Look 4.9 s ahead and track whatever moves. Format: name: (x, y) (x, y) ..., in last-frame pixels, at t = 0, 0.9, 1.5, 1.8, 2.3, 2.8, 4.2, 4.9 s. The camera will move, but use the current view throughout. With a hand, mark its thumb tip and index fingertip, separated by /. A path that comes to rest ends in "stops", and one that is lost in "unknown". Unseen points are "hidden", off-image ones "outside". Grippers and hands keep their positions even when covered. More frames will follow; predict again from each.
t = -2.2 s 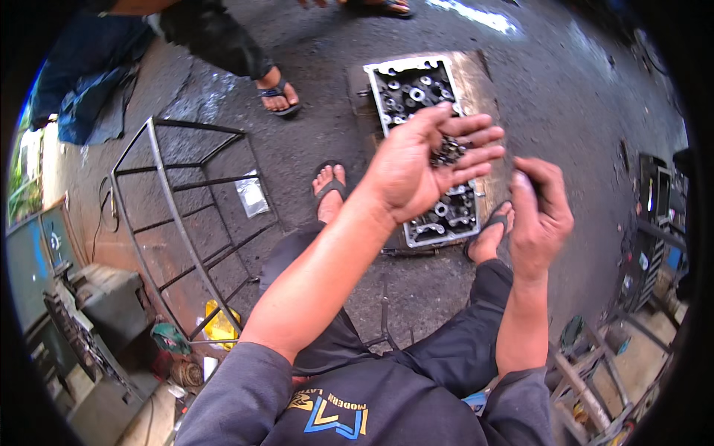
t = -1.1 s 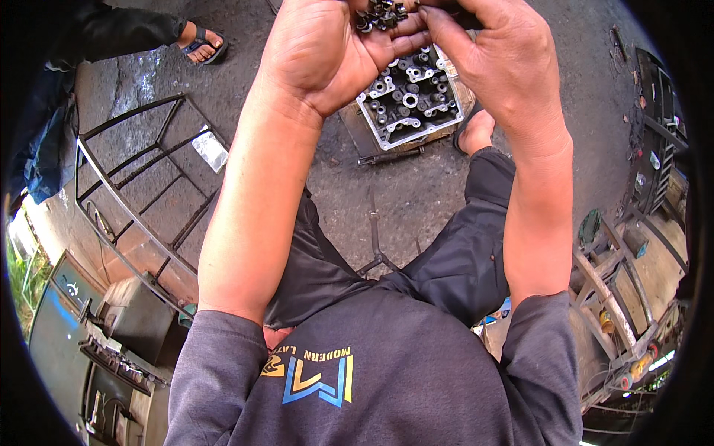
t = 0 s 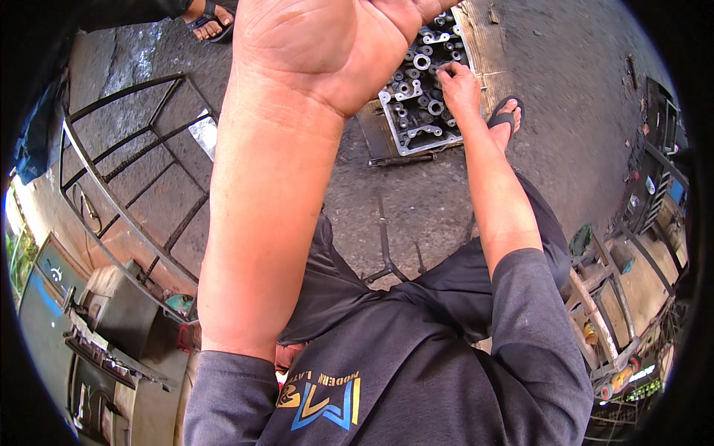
handful of small metal valve keepers: hidden outside (462, 43) (468, 48) (475, 45) outside outside outside
left hand: outside outside outside/(507, 2) outside/(511, 12) outside/(517, 13) outside outside outside
right hand: (438, 71)/(439, 70) (503, 19)/(499, 16) (501, 46)/(508, 35) (516, 51)/(519, 43) (522, 43)/(528, 41) (500, 35)/(500, 33) (435, 76)/(438, 71) (430, 77)/(440, 70)

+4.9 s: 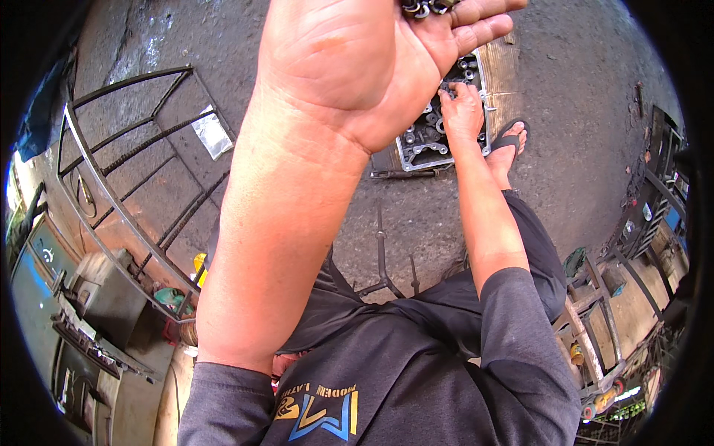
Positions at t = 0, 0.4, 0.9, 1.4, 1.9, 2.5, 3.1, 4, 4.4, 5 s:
handful of small metal valve keepers: (426, 6) (468, 39) (493, 75) (490, 74) (485, 67) (488, 73) (474, 47) outside outside (476, 49)
left hand: outside outside/(528, 4) outside/(537, 42) outside/(541, 45) outside/(537, 39) outside/(542, 53) outside/(530, 29) outside outside outside/(536, 12)
right hand: (440, 93)/(450, 86) (552, 74)/(546, 73) (536, 100)/(543, 78) (552, 91)/(559, 80) (570, 93)/(574, 78) (555, 94)/(560, 79) (575, 64)/(573, 49) (430, 88)/(435, 88) (432, 88)/(437, 88) (593, 85)/(598, 69)

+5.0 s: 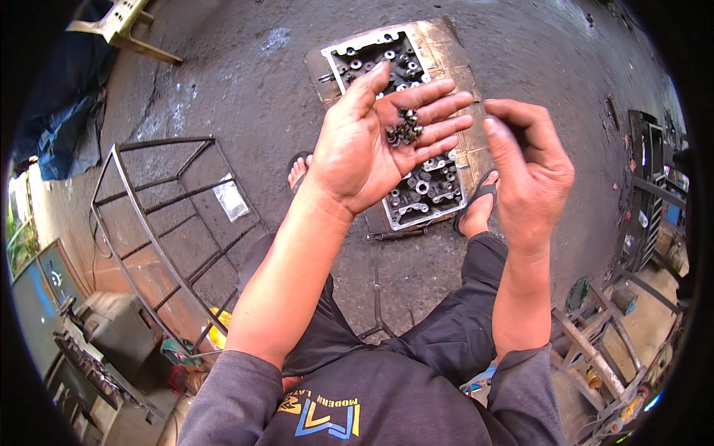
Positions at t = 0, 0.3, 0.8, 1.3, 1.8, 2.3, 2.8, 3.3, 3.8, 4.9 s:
handful of small metal valve keepers: (404, 128) (424, 134) (436, 140) (418, 134) (418, 135) (421, 140) (423, 142) (398, 119) (345, 100) (362, 104)
small metal valve keeper: hidden hidden hidden hidden (455, 132) (461, 132) (466, 131) (482, 103) hidden hidden
small metal valve keeper: hidden hidden hidden (448, 133) (448, 136) (451, 140) (456, 144) (433, 116) hidden hidden
left hand: (373, 61)/(448, 85) (390, 66)/(470, 95) (410, 72)/(486, 105) (391, 70)/(465, 98) (396, 73)/(467, 102) (400, 77)/(467, 106) (410, 82)/(467, 111) (391, 66)/(452, 80) (315, 44)/(388, 39) (303, 54)/(379, 47)
right hand: (490, 124)/(490, 111) (474, 146)/(474, 133) (468, 151)/(470, 138) (478, 140)/(476, 126) (487, 134)/(485, 121) (466, 147)/(465, 135) (470, 138)/(479, 133) (484, 117)/(486, 108) (415, 160)/(417, 159) (411, 164)/(412, 159)

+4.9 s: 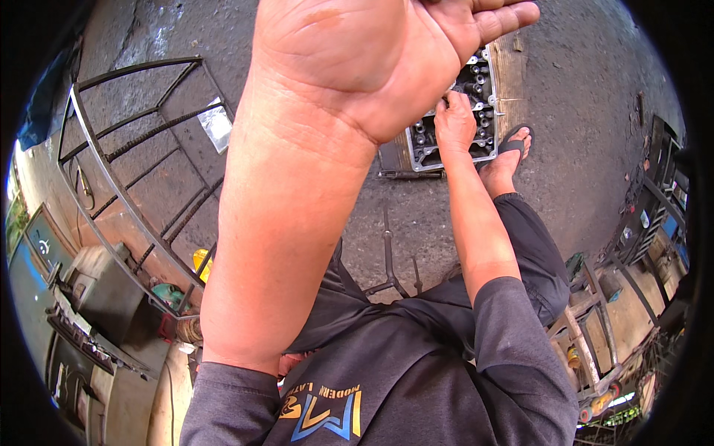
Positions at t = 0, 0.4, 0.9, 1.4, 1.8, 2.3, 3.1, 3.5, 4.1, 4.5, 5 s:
handful of small metal valve keepers: (459, 4) (467, 10) (518, 75) (522, 88) (520, 96) outside outside outside (501, 27) (538, 71) (540, 70)
small metal valve keeper: hidden (524, 19) (555, 92) (563, 107) hidden hidden hidden hidden hidden hidden hidden
left hand: outside outside outside/(565, 54) (535, 8)/(563, 66) (537, 19)/(558, 69) outside outside outside outside outside/(579, 47) outside/(585, 47)
right hand: (441, 99)/(442, 94) (514, 73)/(515, 65) (585, 115)/(593, 108) (571, 121)/(577, 116) (565, 122)/(566, 112) (553, 83)/(546, 78) (455, 73)/(458, 74) (455, 72)/(459, 74) (603, 97)/(596, 80) (569, 113)/(583, 94) (562, 123)/(579, 113)

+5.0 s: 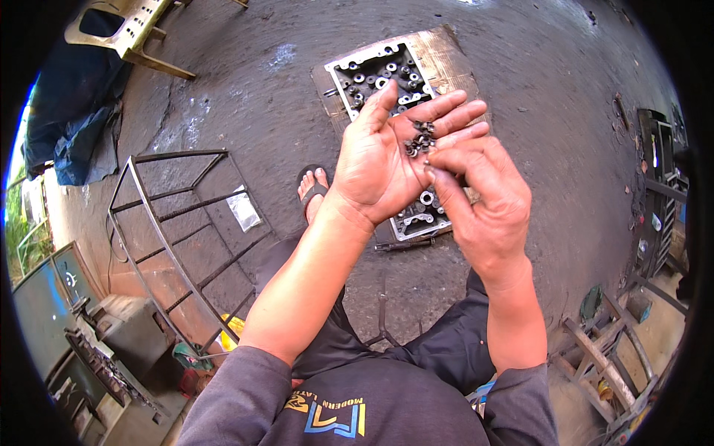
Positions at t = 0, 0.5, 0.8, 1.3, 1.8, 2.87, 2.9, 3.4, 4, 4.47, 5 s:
handful of small metal valve keepers: (421, 138) (409, 131) (408, 133) (382, 110) (338, 104) (350, 104) (351, 104) (352, 105) (404, 144) (417, 150) (400, 136)
small metal valve keeper: (426, 162) (403, 167) (399, 177) (463, 115) hidden hidden hidden hidden hidden hidden hidden
left hand: (384, 81)/(462, 97) (363, 71)/(455, 84) (366, 75)/(449, 86) (341, 63)/(423, 61) (286, 63)/(360, 45) (289, 78)/(367, 59) (289, 78)/(368, 59) (291, 66)/(376, 50) (360, 80)/(451, 96) (381, 83)/(472, 105) (369, 73)/(453, 92)
right hand: (435, 171)/(438, 158) (420, 181)/(420, 163) (411, 183)/(410, 170) (462, 132)/(463, 126) (426, 146)/(429, 145) (424, 150)/(429, 146) (424, 150)/(430, 146) (429, 144)/(443, 141) (446, 141)/(443, 122) (457, 140)/(454, 126) (447, 119)/(449, 110)

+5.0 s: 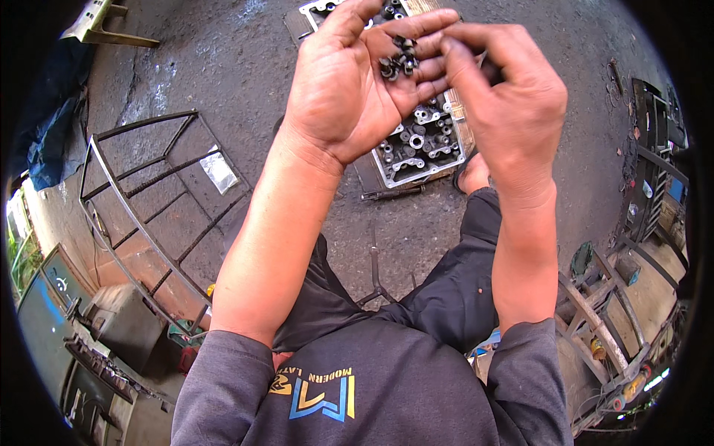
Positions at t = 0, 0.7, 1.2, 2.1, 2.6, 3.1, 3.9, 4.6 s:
handful of small metal valve keepers: (398, 59) (298, 36) (300, 38) (395, 50) (407, 69) (400, 75) (403, 74) (396, 69)
left hand: outside/(463, 13) outside (224, 3)/outside outside outside/(468, 14) (371, 4)/(463, 12) (366, 1)/(460, 10) outside/(451, 5)
right hand: (455, 43)/(457, 34) (401, 97)/(403, 95) (396, 96)/(400, 95) (449, 75)/(448, 53) (427, 94)/(431, 70) (429, 87)/(421, 58) (438, 83)/(444, 71) (424, 94)/(428, 75)

